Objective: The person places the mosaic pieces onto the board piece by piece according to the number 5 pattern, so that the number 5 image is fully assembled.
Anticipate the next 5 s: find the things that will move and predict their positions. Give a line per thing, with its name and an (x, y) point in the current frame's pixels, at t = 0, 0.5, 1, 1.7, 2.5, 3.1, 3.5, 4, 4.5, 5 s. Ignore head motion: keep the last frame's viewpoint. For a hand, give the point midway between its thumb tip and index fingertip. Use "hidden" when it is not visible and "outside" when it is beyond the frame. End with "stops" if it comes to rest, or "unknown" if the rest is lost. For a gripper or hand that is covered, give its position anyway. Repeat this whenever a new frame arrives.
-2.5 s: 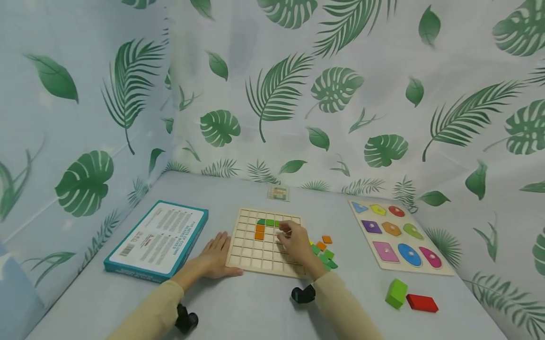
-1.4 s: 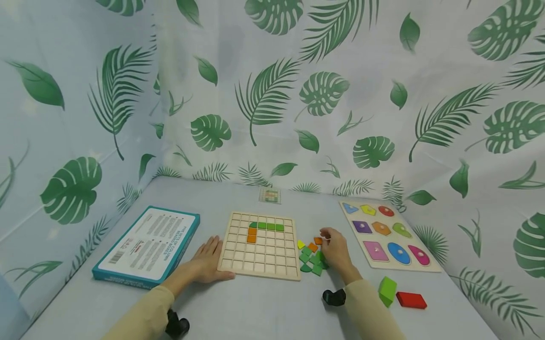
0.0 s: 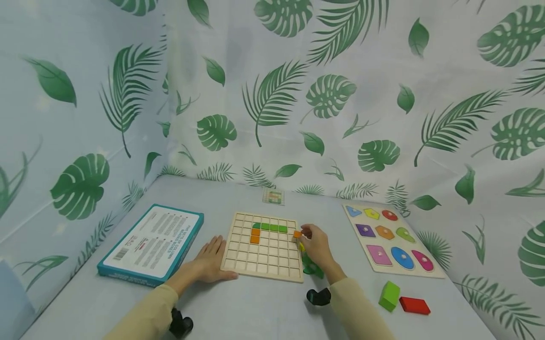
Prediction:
orange square tile: (297, 234) (278, 236) (267, 238) stops
orange square tile: (316, 249) (316, 249) (316, 249) (316, 249) (316, 249) (316, 249) (316, 248) (316, 247) (310, 241) (295, 239)
right hand: (309, 231) (290, 232) (278, 233) (275, 235) (302, 235) (326, 239) (326, 244) (325, 244) (320, 236) (305, 234)

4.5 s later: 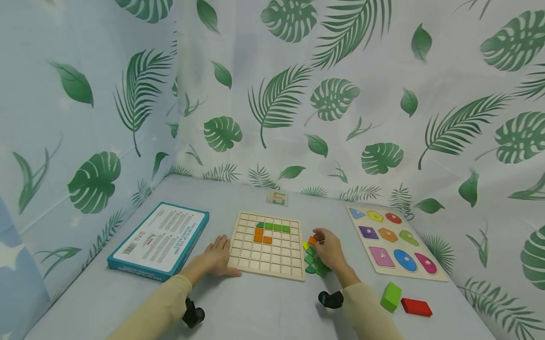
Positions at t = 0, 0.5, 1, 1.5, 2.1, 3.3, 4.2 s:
orange square tile: (313, 241) (298, 238) (284, 239) (277, 240) stops
right hand: (322, 236) (307, 234) (294, 235) (286, 235) (293, 233) (316, 239) (318, 237)

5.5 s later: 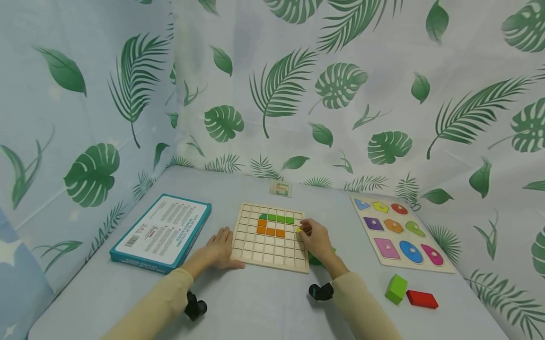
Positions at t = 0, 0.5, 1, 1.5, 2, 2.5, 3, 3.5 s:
yellow quarter-circle tile: (299, 230) (290, 230) (288, 235) stops
right hand: (309, 226) (299, 227) (298, 230) (314, 228) (323, 232) (323, 239) (322, 236) (324, 231)

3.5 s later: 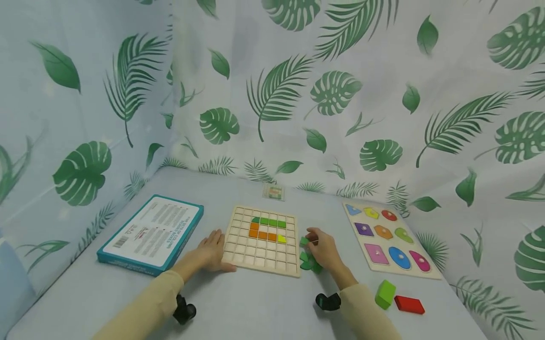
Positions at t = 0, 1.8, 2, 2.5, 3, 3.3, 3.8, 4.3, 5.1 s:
green square tile: (304, 242) (280, 245) stops
green square tile: (304, 256) (304, 256) (304, 256) (304, 256) (304, 256) (304, 256) (305, 252) (304, 248) (288, 249)
right hand: (316, 235) (292, 241) (294, 238) (308, 241) (313, 247) (314, 253) (313, 251) (314, 245) (297, 245)

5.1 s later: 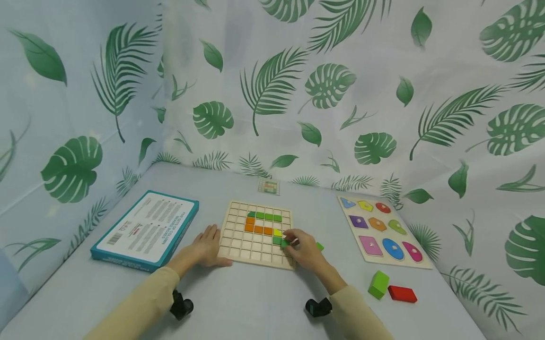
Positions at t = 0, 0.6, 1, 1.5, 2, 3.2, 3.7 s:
dark green quarter-circle tile: (301, 259) (301, 259) (301, 259) (301, 259) (301, 259) (300, 256) (289, 254)
right hand: (293, 239) (287, 241) (285, 243) (297, 238) (309, 243) (307, 254) (297, 253)

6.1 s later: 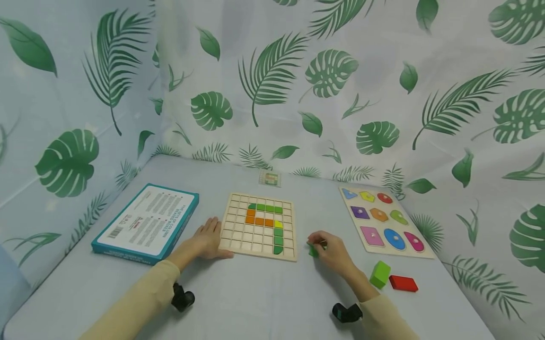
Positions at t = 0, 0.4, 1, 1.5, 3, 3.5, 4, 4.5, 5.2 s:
green square tile: (313, 252) (313, 252) (312, 252) (300, 247) (269, 248) stops
right hand: (320, 242) (325, 247) (322, 251) (310, 244) (278, 244) (281, 241) (303, 236) (318, 238) (317, 238)

